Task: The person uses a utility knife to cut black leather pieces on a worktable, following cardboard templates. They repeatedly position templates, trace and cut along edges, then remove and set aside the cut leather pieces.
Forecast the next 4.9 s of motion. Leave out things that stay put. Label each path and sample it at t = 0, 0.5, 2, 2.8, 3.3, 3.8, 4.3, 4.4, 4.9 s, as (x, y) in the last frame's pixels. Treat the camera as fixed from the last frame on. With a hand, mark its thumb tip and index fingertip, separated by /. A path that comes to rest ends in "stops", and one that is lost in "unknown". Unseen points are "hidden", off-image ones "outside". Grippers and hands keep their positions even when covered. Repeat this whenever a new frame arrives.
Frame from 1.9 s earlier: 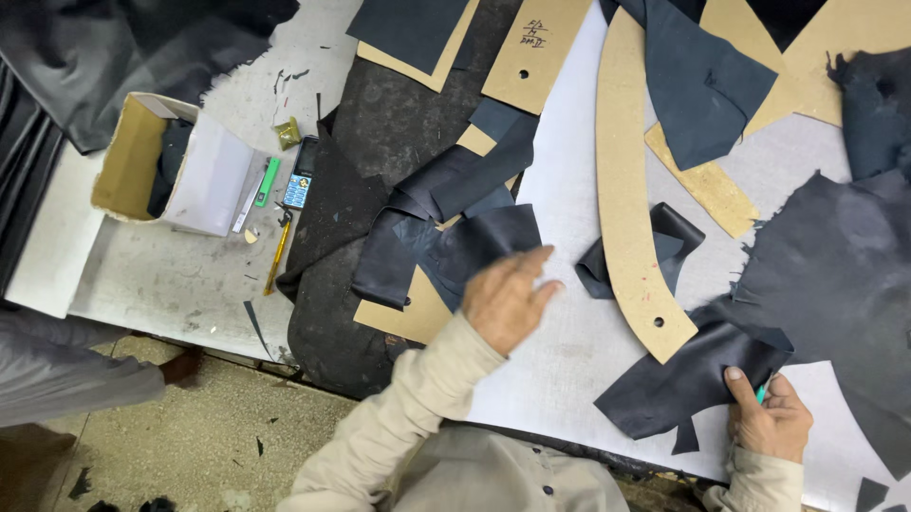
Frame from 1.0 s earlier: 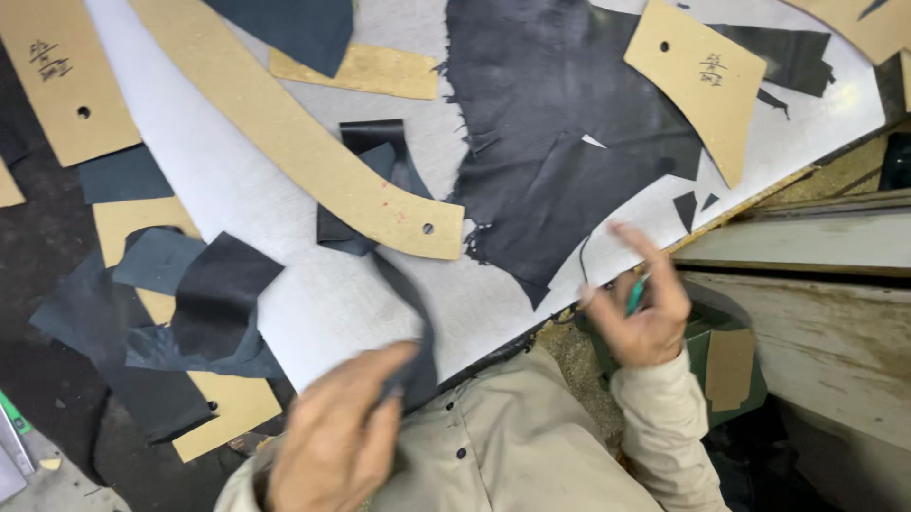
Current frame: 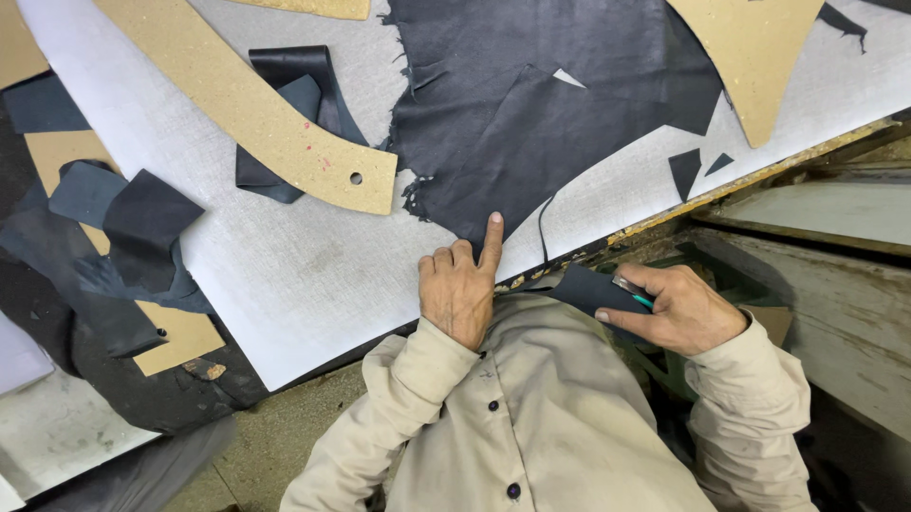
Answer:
green utility knife: (635, 293) (646, 270) (548, 260) (546, 244) (596, 284) (674, 254) (662, 237) (562, 230) (365, 181)
curved dark leather piece, suede side up: (591, 292) (592, 268) (509, 270) (511, 269) (528, 283) (563, 253) (544, 221) (454, 240) (196, 173)
curved glossy black leather piece: (534, 149) (534, 149) (535, 153) (530, 153) (492, 181) (510, 174) (357, 228) (270, 240) (176, 259)
left hand: (476, 265)/(493, 215) (472, 223)/(443, 197) (478, 227)/(435, 179) (475, 223)/(438, 183) (469, 279)/(386, 216) (458, 231)/(431, 203) (311, 249)/(277, 237) (209, 244)/(152, 226) (191, 277)/(131, 265)
right hand: (603, 318)/(614, 298) (617, 292)/(621, 270) (532, 265)/(526, 254) (533, 247)/(533, 249) (578, 293)/(557, 262) (615, 256)/(625, 240) (590, 221)/(613, 205) (501, 231)/(512, 205) (319, 189)/(328, 160)

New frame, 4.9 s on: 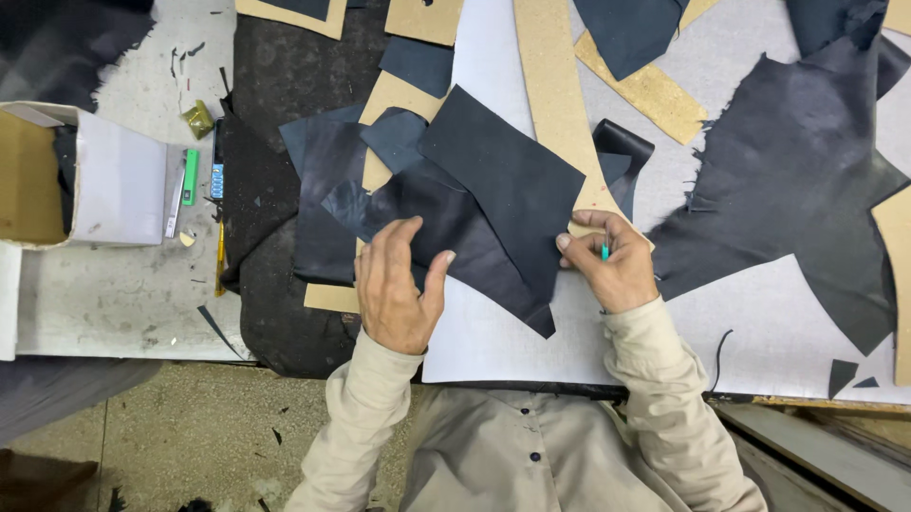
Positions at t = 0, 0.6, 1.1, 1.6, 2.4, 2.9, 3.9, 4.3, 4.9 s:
green utility knife: (605, 250) (823, 375) outside (863, 390) outside outside outside (887, 344) (900, 368)
curved dark leather piece, suede side up: (510, 178) (493, 183) (498, 193) (616, 267) (521, 305) stops
large black leather hide: (790, 171) (790, 171) (790, 171) (790, 171) (790, 171) (805, 191) (802, 191) (780, 231) (783, 275)
flared cardboard template: (898, 256) (898, 256) (881, 253) (750, 280) outside outside outside stops
left hand: (448, 253)/(415, 219) (516, 285)/(491, 236) (515, 273)/(507, 261) (637, 299)/(629, 285) (588, 271)/(584, 233) (733, 243)/(703, 167) (634, 242)/(608, 236) (637, 370)/(609, 381) (658, 356)/(629, 345)
right hand: (563, 236)/(573, 216) (801, 339)/(838, 332) (864, 339)/(892, 345) (826, 355)/(831, 334) outside outside outside (848, 326)/(880, 323) (862, 345)/(890, 343)

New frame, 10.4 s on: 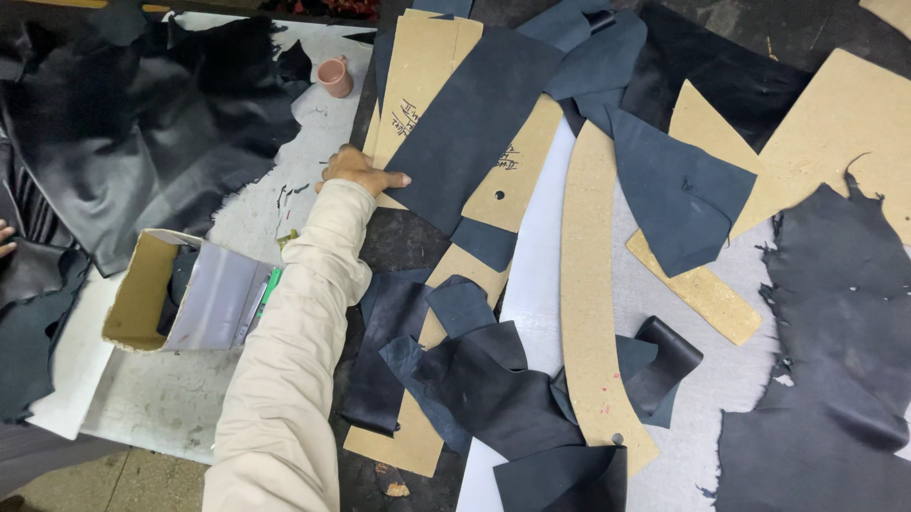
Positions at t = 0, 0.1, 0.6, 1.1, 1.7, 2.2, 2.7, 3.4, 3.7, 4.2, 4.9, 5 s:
green utility knife: hidden hidden hidden hidden (716, 425) (745, 402) outside outside outside outside outside outside
large black leather hide: (833, 370) (833, 370) (833, 370) (833, 370) (833, 370) (833, 370) (833, 370) (833, 370) (833, 370) (833, 370) (812, 414) (790, 402)
rectangular cardboard template: (424, 85) (425, 84) (412, 49) (556, 216) (531, 317) (447, 291) (485, 395) outside outside outside outside outside
long dark leather panel: (473, 125) (473, 126) (459, 98) (578, 298) (623, 350) (628, 327) (575, 318) stops
left hand: (410, 183)/(363, 162) (413, 180)/(370, 159) (405, 96)/(402, 80) (533, 310)/(521, 284) (472, 371)/(476, 356) (383, 382)/(385, 357) (435, 481)/(429, 445) outside/(579, 505) outside/(690, 468) outside/(710, 488) outside/(680, 480) (677, 510)/(673, 477)

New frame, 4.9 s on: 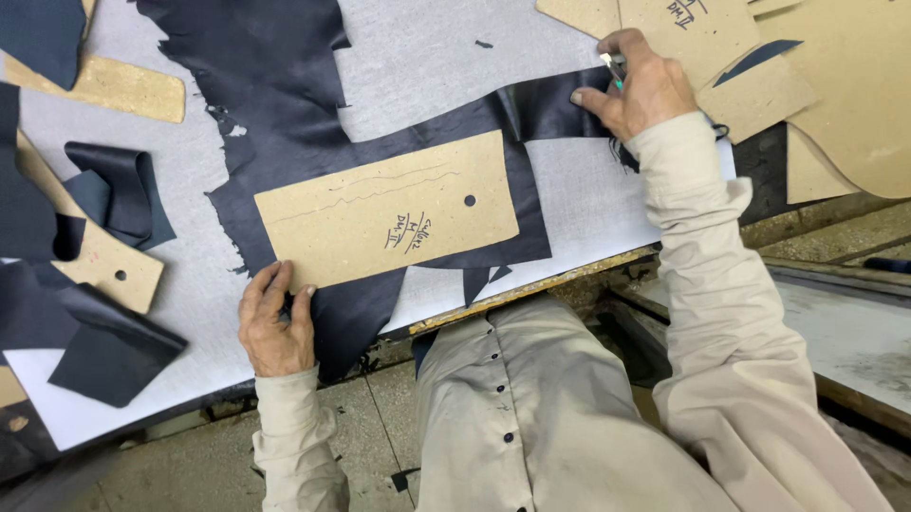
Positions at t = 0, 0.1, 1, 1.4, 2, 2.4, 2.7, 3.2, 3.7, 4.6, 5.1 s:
green utility knife: (615, 74) (599, 72) (555, 251) (561, 253) (429, 270) (459, 267) (481, 264) (581, 239) (538, 148) (376, 172) (378, 177)
rectangular cardboard template: (389, 210) (388, 211) (402, 206) stops
left hand: (308, 290)/(287, 264) (307, 288)/(285, 265) (334, 280)/(316, 261) (335, 281)/(316, 264) (339, 240)/(368, 195) (383, 236)/(422, 173) (356, 232)/(405, 189) (365, 227)/(398, 179) (439, 220)/(485, 168) (479, 311)/(433, 214) (477, 325)/(433, 240)
right hand: (583, 97)/(607, 69) (574, 95)/(588, 80) (536, 241)/(537, 212) (541, 243)/(546, 212) (443, 275)/(412, 266) (352, 306)/(324, 284) (453, 278)/(434, 261) (571, 237)/(574, 215) (539, 169)/(543, 146) (380, 180)/(358, 170) (354, 201)/(324, 178)

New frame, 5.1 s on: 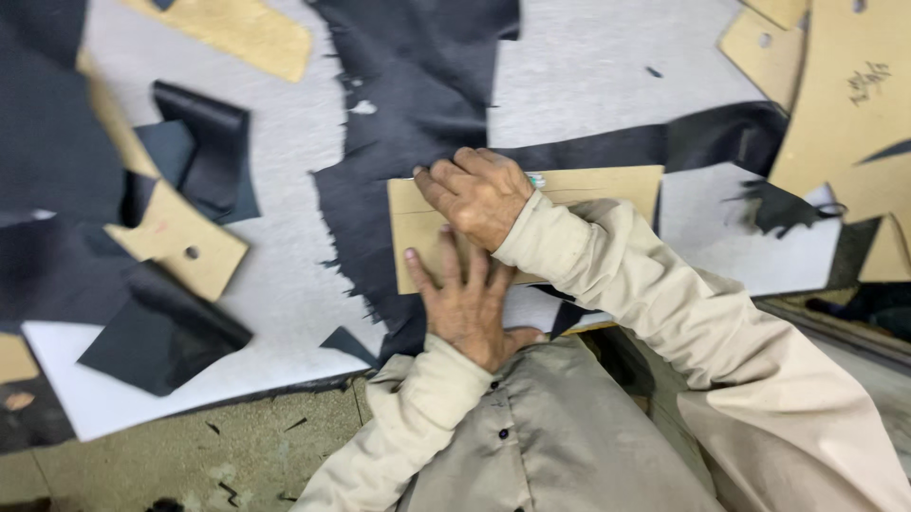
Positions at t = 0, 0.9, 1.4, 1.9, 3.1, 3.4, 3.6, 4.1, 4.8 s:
green utility knife: (484, 179) (612, 273) (508, 299) (419, 321) (445, 292) (442, 289) (434, 288) (514, 292) (705, 212)
rectangular black leather piece: hidden hidden hidden hidden (530, 225) (530, 225) (530, 225) (530, 225) (568, 197)
left hand: (540, 341)/(509, 247) (464, 225)/(489, 177) (556, 171)/(526, 122) (537, 172)/(553, 137) (404, 316)/(432, 199) (405, 323)/(437, 203) (405, 325)/(437, 204) (398, 326)/(431, 203) (424, 305)/(389, 169)
right hand: (449, 198)/(425, 169) (600, 271)/(606, 248) (404, 230)/(409, 212) (421, 347)/(425, 322) (470, 309)/(439, 287) (455, 306)/(428, 284) (454, 306)/(427, 284) (514, 309)/(515, 285) (656, 201)/(679, 206)

